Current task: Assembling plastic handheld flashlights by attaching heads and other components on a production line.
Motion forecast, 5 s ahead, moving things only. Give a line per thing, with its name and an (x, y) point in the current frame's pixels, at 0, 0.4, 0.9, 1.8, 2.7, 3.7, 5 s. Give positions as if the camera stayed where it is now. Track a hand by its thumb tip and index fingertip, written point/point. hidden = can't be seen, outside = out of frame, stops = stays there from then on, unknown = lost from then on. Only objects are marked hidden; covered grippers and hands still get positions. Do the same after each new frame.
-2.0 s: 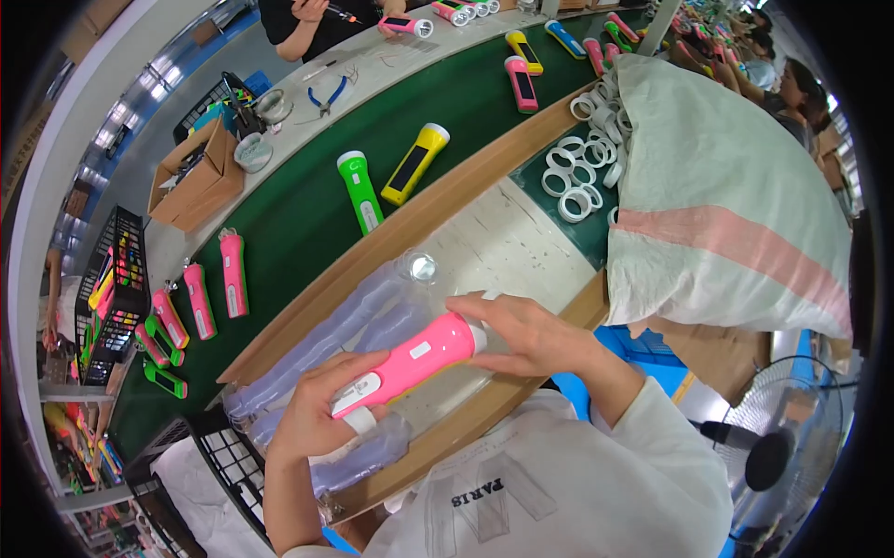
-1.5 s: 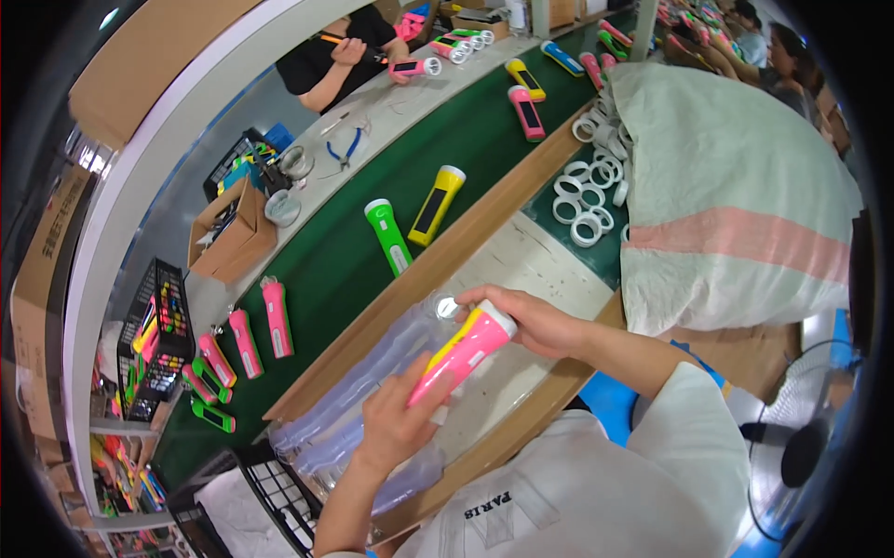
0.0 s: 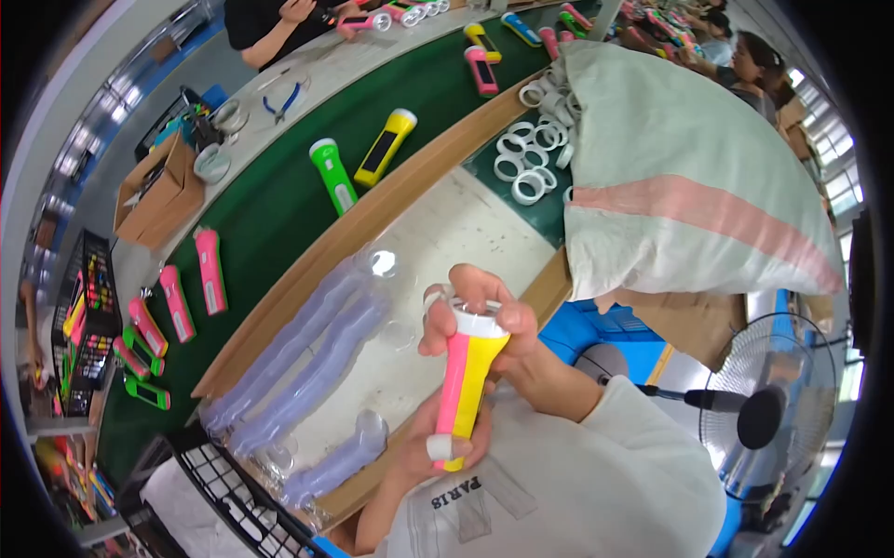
pink and yellow flashlight: (467, 384) (431, 320) (434, 331) (439, 344) (268, 203) stops
pink and green flashlight: (211, 271) (211, 271) (211, 271) (211, 271) (211, 271) (234, 235) (354, 335)
white plastic ring: hidden hidden hidden hidden (496, 207) (398, 276) (412, 289)
left hand: (479, 436)/(482, 379) (427, 360)/(407, 318) (454, 370)/(422, 333) (455, 379)/(432, 345) (393, 279)/(395, 274) (259, 264)/(237, 240) (348, 394)/(347, 348)
right hand: (492, 308)/(471, 304) (446, 261)/(435, 258) (446, 289)/(424, 270) (460, 300)/(438, 284) (490, 231)/(500, 222) (425, 252)/(408, 273) (423, 300)/(393, 279)

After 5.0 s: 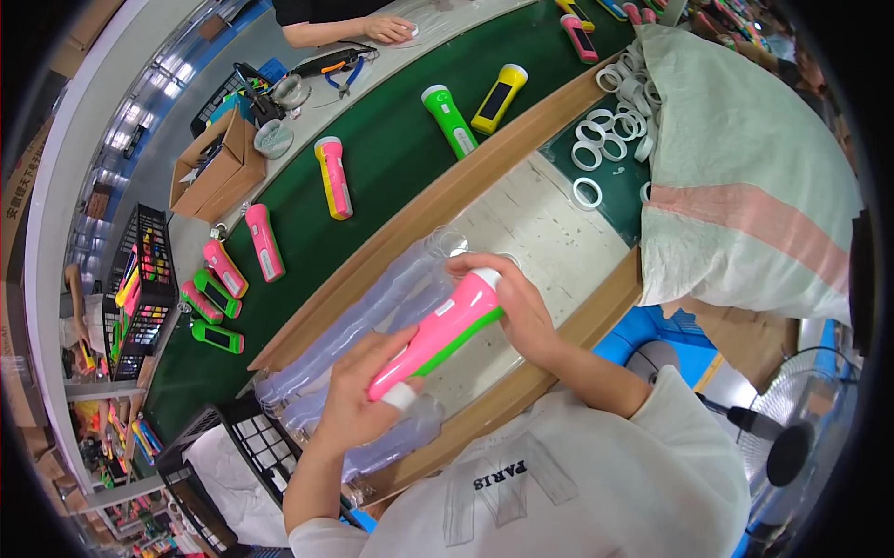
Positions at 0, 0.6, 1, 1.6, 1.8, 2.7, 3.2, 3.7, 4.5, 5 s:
pink and green flashlight: (439, 335) (478, 324) (482, 307) (454, 334) (465, 376) (452, 72) stops
pink and green flashlight: (264, 241) (264, 241) (264, 241) (264, 241) (264, 241) (264, 241) (264, 241) (285, 211) (387, 304) (407, 335)
white plastic ring: (487, 276) (502, 271) (510, 268) (466, 281) (482, 304) (437, 50) stops
white plastic ring: hidden hidden hidden hidden hidden (504, 274) (468, 255) (458, 258) (471, 253) (477, 255)
left hand: (413, 381)/(415, 333) (448, 379)/(462, 340) (467, 354)/(466, 314) (481, 372)/(445, 333) (501, 422)/(502, 378) (467, 271)/(468, 235) (470, 271)/(444, 243) (310, 234)/(294, 214) (322, 368)/(339, 310) (340, 374)/(361, 327)
right hand: (499, 289)/(467, 265) (488, 268)/(471, 286) (501, 247)/(482, 271) (468, 287)/(455, 263) (477, 311)/(475, 294) (570, 207)/(586, 197) (467, 271)/(471, 231) (481, 236)/(448, 248) (492, 235)/(453, 239) (501, 236)/(465, 230)

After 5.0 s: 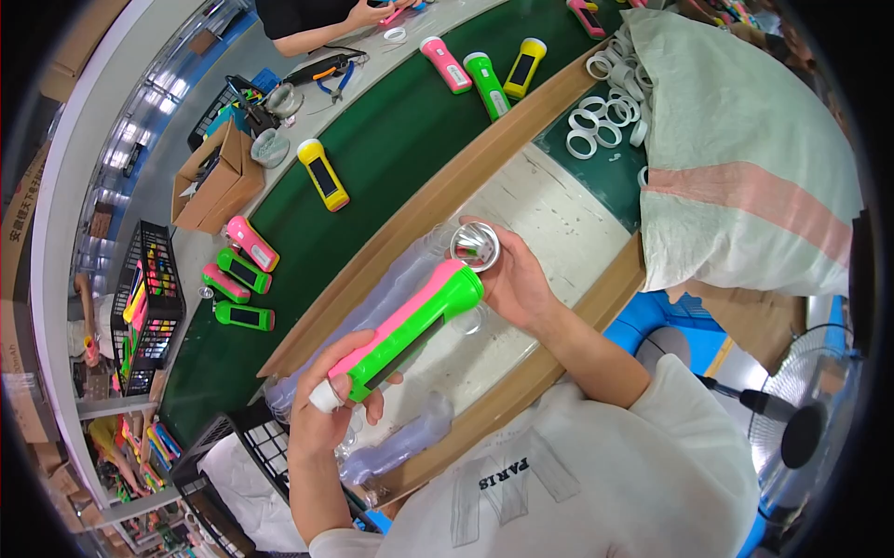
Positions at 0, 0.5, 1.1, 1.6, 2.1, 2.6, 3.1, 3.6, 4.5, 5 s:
pink and green flashlight: (408, 329) (392, 304) (436, 336) (432, 345) (454, 331) (455, 338) (455, 327) (453, 346) (445, 330) (446, 349)
white plastic ring: (475, 247) (483, 246) (479, 252) (463, 278) (471, 280) (478, 282) (483, 286) (490, 291) (446, 278) (437, 299)
left hand: (343, 373)/(363, 325) (310, 341)/(353, 311) (419, 409)/(421, 362) (418, 401)/(421, 344) (428, 383)/(447, 340) (444, 389)/(439, 341) (425, 378)/(447, 341) (443, 389)/(443, 342) (469, 375)/(431, 331) (469, 382)/(435, 346)
right hand: (498, 227)/(462, 223) (505, 226)/(468, 218) (479, 243)/(453, 243) (470, 297)/(441, 280) (466, 268)/(452, 297) (483, 287)/(461, 283) (466, 262)/(447, 283) (489, 303)/(466, 301) (478, 253)/(440, 248) (446, 304)/(439, 285)

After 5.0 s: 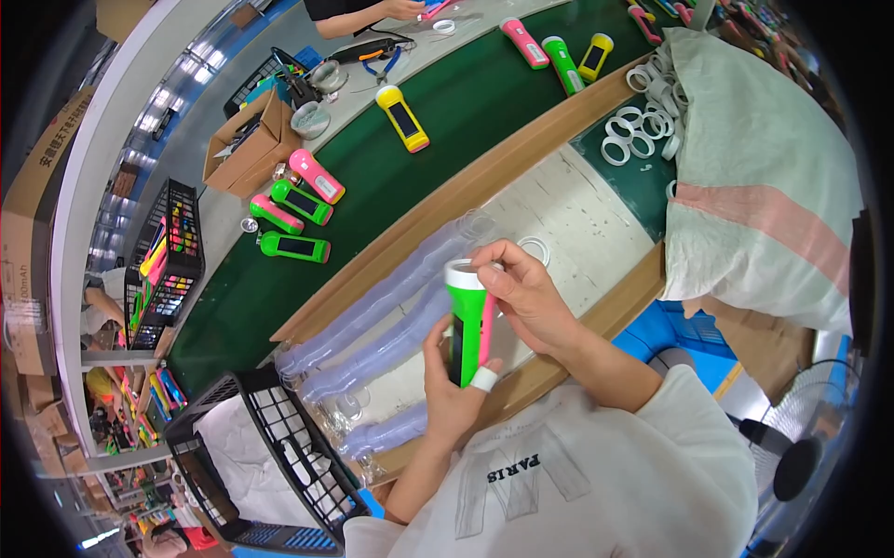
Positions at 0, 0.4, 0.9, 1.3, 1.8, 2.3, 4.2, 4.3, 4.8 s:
pink and green flashlight: (471, 324) (490, 364) (498, 325) (480, 283) (412, 155) stops
pink and yellow flashlight: (317, 176) (317, 176) (317, 176) (317, 176) (317, 176) (317, 176) (382, 291) (408, 306) (407, 306)
white plastic ring: (468, 273) (483, 303) (505, 277) (482, 226) (404, 128) stops
white plastic ring: hidden hidden hidden (612, 144) (617, 143) (541, 203) (484, 235) (486, 244) (486, 260)
left hand: (490, 358)/(459, 322) (518, 397)/(520, 358) (514, 360)/(498, 332) (461, 312)/(485, 303) (493, 261)/(508, 230) (489, 251)/(491, 241) (354, 374)/(355, 333) (377, 391)/(386, 357) (371, 381)/(398, 342)
right hand: (479, 274)/(473, 258) (481, 297)/(481, 292) (486, 292)/(497, 276) (510, 239)/(500, 233) (605, 159)/(615, 151) (543, 235)/(546, 206) (487, 275)/(485, 216) (488, 280)/(483, 220) (491, 293)/(478, 246)

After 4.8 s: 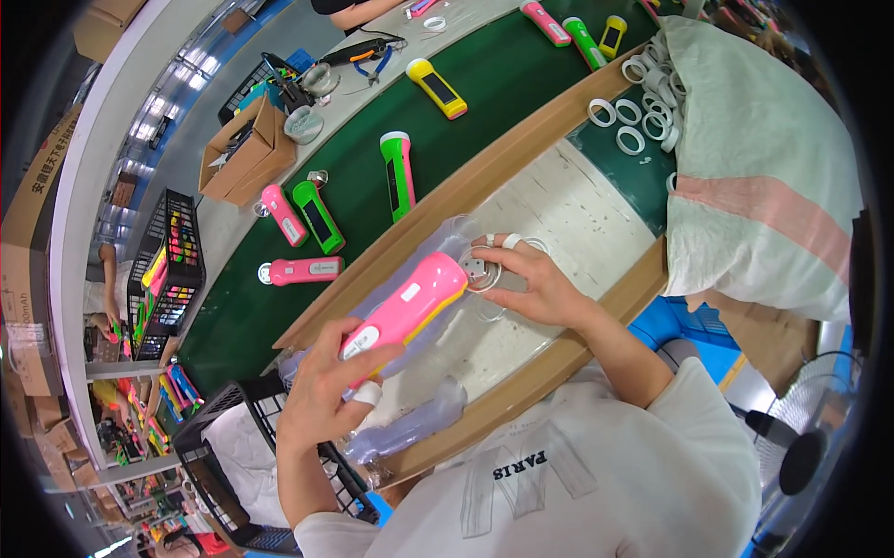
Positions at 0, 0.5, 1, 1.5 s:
pink and yellow flashlight: (405, 314) (446, 341) (475, 340) (491, 293)
white plastic ring: (482, 269) (511, 306) (526, 286) hidden
left hand: (371, 389)/(396, 351) (417, 382)/(434, 341) (459, 382)/(473, 340) (474, 342)/(488, 300)
right hand: (490, 296)/(476, 249) (493, 345)/(471, 291) (532, 305)/(496, 286) (507, 232)/(493, 257)

